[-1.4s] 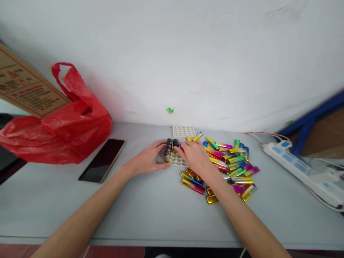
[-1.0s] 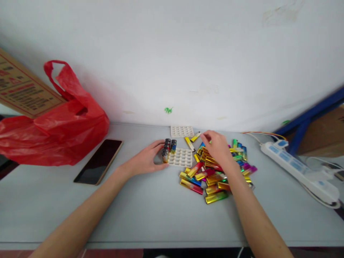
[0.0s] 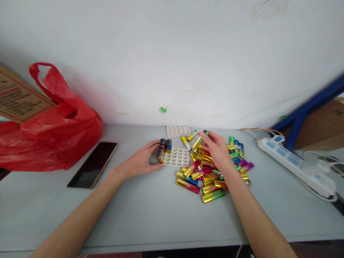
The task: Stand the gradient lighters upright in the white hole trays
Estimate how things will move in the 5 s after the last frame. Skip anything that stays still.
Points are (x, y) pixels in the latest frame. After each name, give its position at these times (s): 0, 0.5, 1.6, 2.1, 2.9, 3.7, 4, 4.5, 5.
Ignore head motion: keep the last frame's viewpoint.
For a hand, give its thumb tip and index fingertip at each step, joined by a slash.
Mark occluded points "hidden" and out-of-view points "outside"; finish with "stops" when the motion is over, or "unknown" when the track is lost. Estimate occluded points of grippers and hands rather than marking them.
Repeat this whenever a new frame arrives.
green and gold lighter: (200, 140) (193, 146) (184, 149) (173, 152) (169, 150) stops
magenta and gold lighter: (218, 144) (218, 144) (218, 144) (218, 144) hidden (218, 134) (198, 147) (192, 151) (192, 154)
right hand: (200, 133)/(200, 137) (182, 142)/(191, 155) (177, 148)/(180, 153) (173, 151)/(172, 153) (204, 140)/(201, 139) (216, 133)/(213, 131) (199, 135)/(195, 144) (192, 137)/(192, 159) (190, 140)/(192, 163)

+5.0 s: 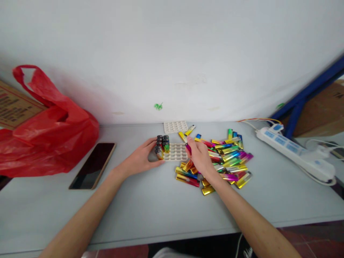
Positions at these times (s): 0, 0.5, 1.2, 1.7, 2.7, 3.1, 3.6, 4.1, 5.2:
magenta and gold lighter: (189, 148) (187, 149) (169, 151) (166, 149) stops
red and gold lighter: (207, 143) (207, 143) (207, 143) (207, 143) (198, 135) (187, 146) (186, 147) hidden (189, 147)
right hand: (187, 135)/(190, 157) (185, 137)/(186, 157) (172, 148)/(171, 149) (168, 153)/(173, 158) (196, 137)/(196, 134) (186, 139)/(182, 147) (185, 140)/(183, 147) unknown

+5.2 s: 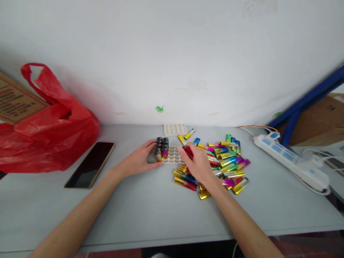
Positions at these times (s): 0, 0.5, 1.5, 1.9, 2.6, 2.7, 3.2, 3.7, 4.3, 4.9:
red and gold lighter: (188, 150) (172, 153) (163, 154) stops
silver and gold lighter: (190, 134) (190, 134) (190, 134) (189, 136) (201, 139) (197, 142) (192, 143) (194, 145) (189, 141) (174, 141)
right hand: (179, 149)/(184, 156) (170, 155)/(173, 160) (200, 134)/(198, 136) (194, 137)/(191, 136) (204, 128)/(202, 135) (198, 131)/(198, 140) (192, 138)/(196, 157) (193, 139)/(196, 158) (187, 141)/(184, 139) (170, 141)/(175, 140)

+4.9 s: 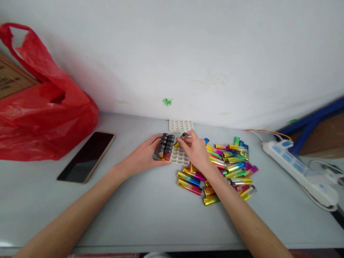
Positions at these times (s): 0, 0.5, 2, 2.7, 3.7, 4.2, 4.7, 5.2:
blue and gold lighter: (206, 141) (206, 141) (204, 141) (203, 150) (191, 148) (182, 144) (179, 144) (179, 144)
right hand: (177, 139)/(182, 139) (175, 144)/(175, 139) (201, 136)/(197, 139) (201, 139)/(203, 159) (187, 147)/(187, 149) (179, 146)/(178, 146) (201, 141)/(198, 139) (198, 141)/(198, 138)

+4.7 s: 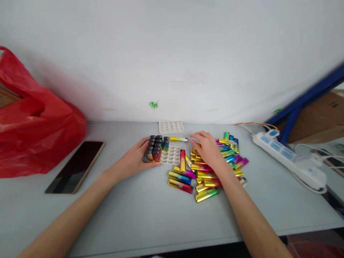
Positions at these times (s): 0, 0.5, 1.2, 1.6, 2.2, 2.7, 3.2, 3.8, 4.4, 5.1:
silver and gold lighter: (178, 139) (182, 139) (185, 146) (185, 148) (187, 146) (173, 149) (165, 148) stops
silver and gold lighter: hidden hidden (225, 141) (225, 141) (225, 141) (225, 141) (225, 141) (225, 141) (225, 136) (196, 147)
right hand: (191, 140)/(188, 138) (187, 140)/(187, 138) (177, 144)/(188, 156) (179, 149)/(188, 157) (179, 144)/(187, 154) (173, 147)/(177, 156) (162, 151)/(169, 150) (189, 140)/(190, 141) (223, 139)/(221, 134) (196, 135)/(190, 143)

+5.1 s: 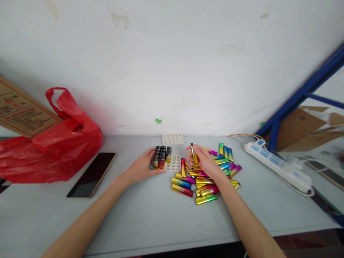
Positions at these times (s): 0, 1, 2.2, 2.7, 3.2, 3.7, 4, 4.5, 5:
silver and gold lighter: (194, 153) (195, 152) (172, 161) (168, 159) stops
blue and gold lighter: (231, 154) (231, 154) (231, 154) (231, 151) (232, 147) (193, 149) (189, 158) (188, 159) (177, 162)
right hand: (193, 144)/(189, 152) (188, 150)/(196, 162) (167, 163)/(171, 163) (217, 143)/(216, 143) (230, 147)/(229, 145) (185, 149)/(189, 159) (180, 153)/(188, 167) (180, 155)/(188, 167) (174, 163)/(178, 169)

